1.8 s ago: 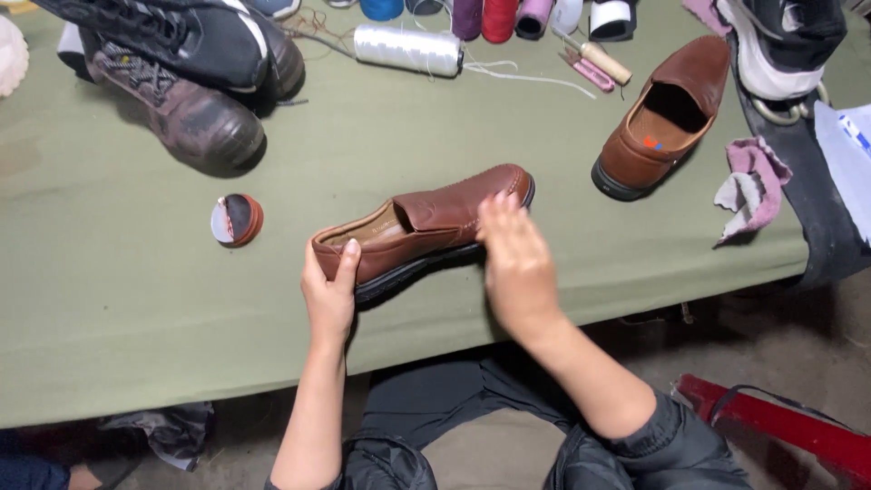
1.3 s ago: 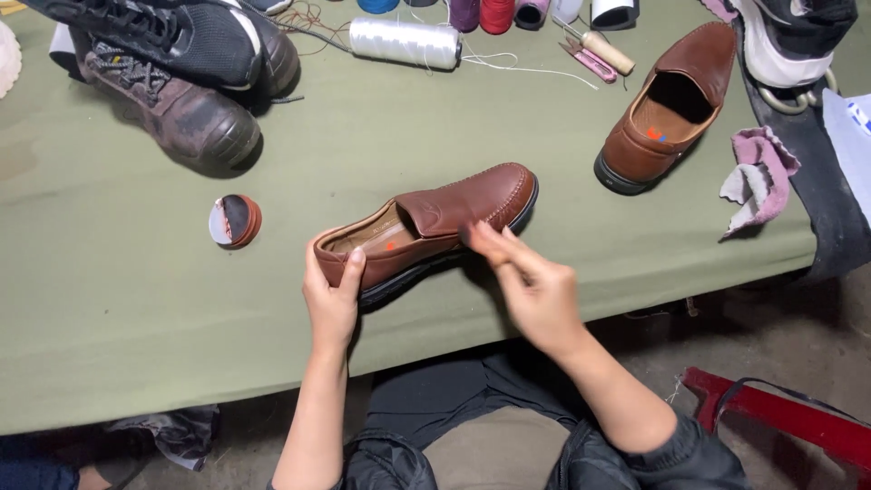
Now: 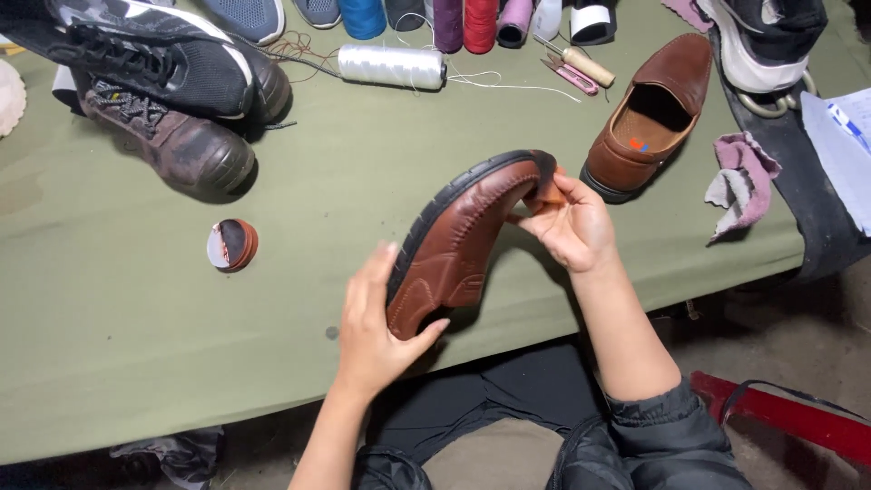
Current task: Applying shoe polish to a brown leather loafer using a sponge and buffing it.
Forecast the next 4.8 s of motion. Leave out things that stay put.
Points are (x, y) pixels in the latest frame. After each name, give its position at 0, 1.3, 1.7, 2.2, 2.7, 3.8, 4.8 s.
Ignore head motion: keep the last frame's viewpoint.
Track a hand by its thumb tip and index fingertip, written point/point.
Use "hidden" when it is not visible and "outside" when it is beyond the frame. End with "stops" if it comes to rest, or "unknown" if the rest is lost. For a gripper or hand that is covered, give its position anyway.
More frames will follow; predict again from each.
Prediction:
brown leather loafer: (463, 238) (425, 201) (422, 195) (418, 197) (425, 189) stops
polish-stained orange sponge: (547, 192) (565, 210) (563, 171) (523, 168) (493, 226) (543, 196) (568, 206)
left hand: (441, 321)/(390, 246) (384, 190)/(396, 152) (464, 217)/(442, 169) (492, 223)/(462, 175) (492, 224)/(462, 176) (493, 224)/(462, 177) (464, 269)/(448, 254)
right hand: (556, 176)/(551, 168) (578, 212)/(575, 194) (571, 184)/(571, 155) (518, 181)/(515, 153) (514, 236)/(498, 217) (555, 214)/(544, 195) (594, 208)/(579, 193)

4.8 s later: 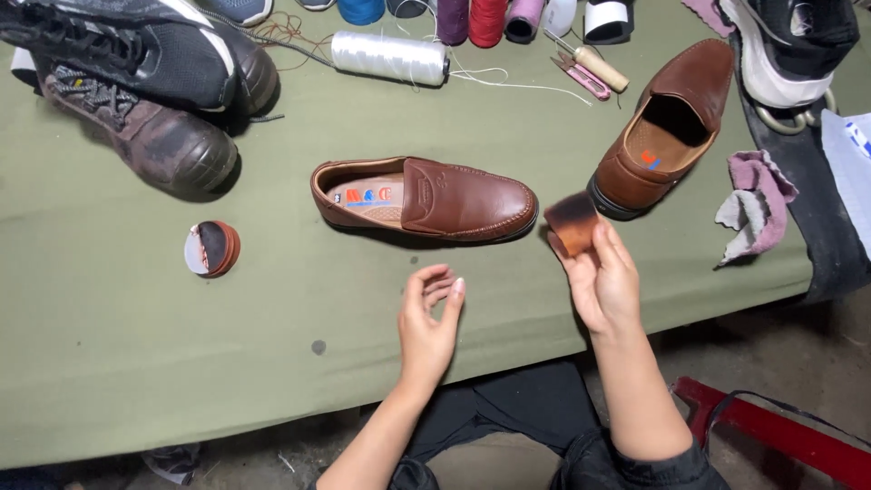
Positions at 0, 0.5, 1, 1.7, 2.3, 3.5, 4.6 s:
brown leather loafer: (425, 200) (410, 215) (400, 221) (390, 229) (443, 185) stops
polish-stained orange sponge: (573, 223) (542, 267) (507, 340) (535, 305) (584, 268) (536, 277) (577, 245)
left hand: (461, 287)/(444, 269) (380, 263)/(430, 232) (378, 255)/(427, 220) (353, 257)/(409, 215) (393, 207)/(467, 186) (407, 206)/(465, 180) (402, 205)/(462, 182)
right hand: (599, 227)/(585, 210) (561, 270)/(542, 253) (534, 326)/(501, 306) (562, 301)/(530, 282) (596, 282)/(601, 271) (514, 273)/(518, 269) (565, 233)/(565, 250)

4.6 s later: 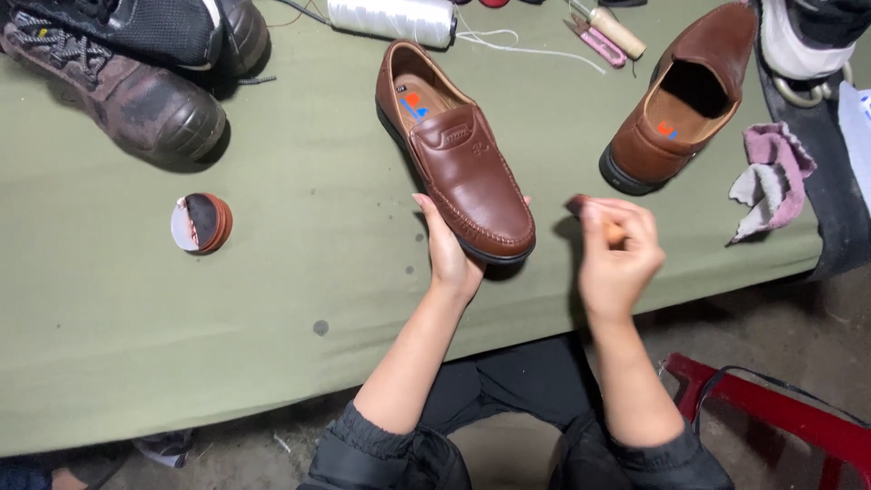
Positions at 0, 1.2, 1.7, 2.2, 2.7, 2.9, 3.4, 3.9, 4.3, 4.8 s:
polish-stained orange sponge: (596, 220) (517, 246) (560, 223) (541, 224) (564, 227) (500, 249) (510, 240) (590, 234) (506, 205) (460, 180)
left hand: (413, 176)/(477, 151) (418, 179)/(478, 155) (421, 177)/(478, 155) (423, 182)/(478, 155) (416, 179)/(476, 154) (423, 183)/(479, 162) (421, 186)/(478, 161) (425, 175)/(449, 159) (428, 180)/(421, 157) (427, 167)/(427, 144)
right hand: (584, 208)/(583, 225) (525, 262)/(513, 239) (570, 232)/(555, 221) (552, 242)/(537, 228) (567, 243)/(555, 226) (510, 269)/(497, 256) (528, 254)/(511, 238) (602, 239)/(595, 217) (523, 220)/(515, 200) (475, 202)/(458, 181)

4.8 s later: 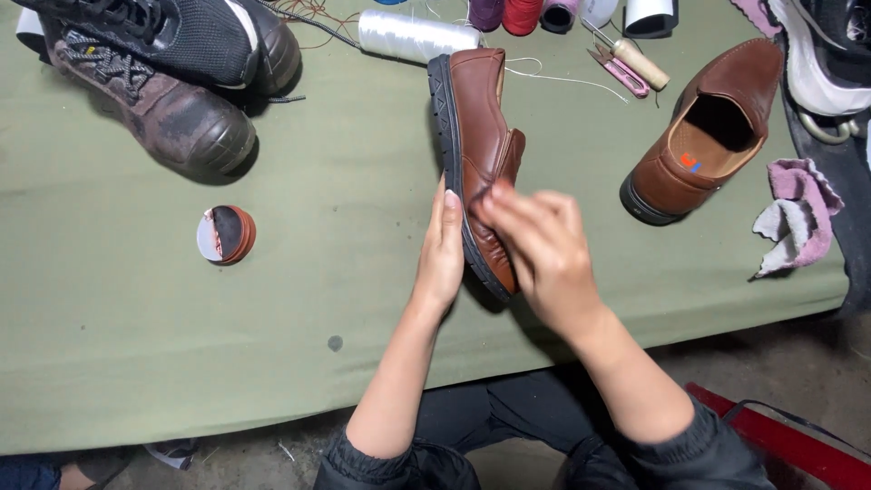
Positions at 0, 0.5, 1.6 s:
brown leather loafer: (475, 169) (477, 169) (380, 181)
polish-stained orange sponge: (487, 204) (507, 177) (442, 234)
left hand: (454, 189)/(452, 165) (451, 199)/(450, 167) (371, 209)/(446, 192)
right hand: (501, 226)/(484, 206) (528, 193)/(515, 171) (450, 263)/(430, 241)

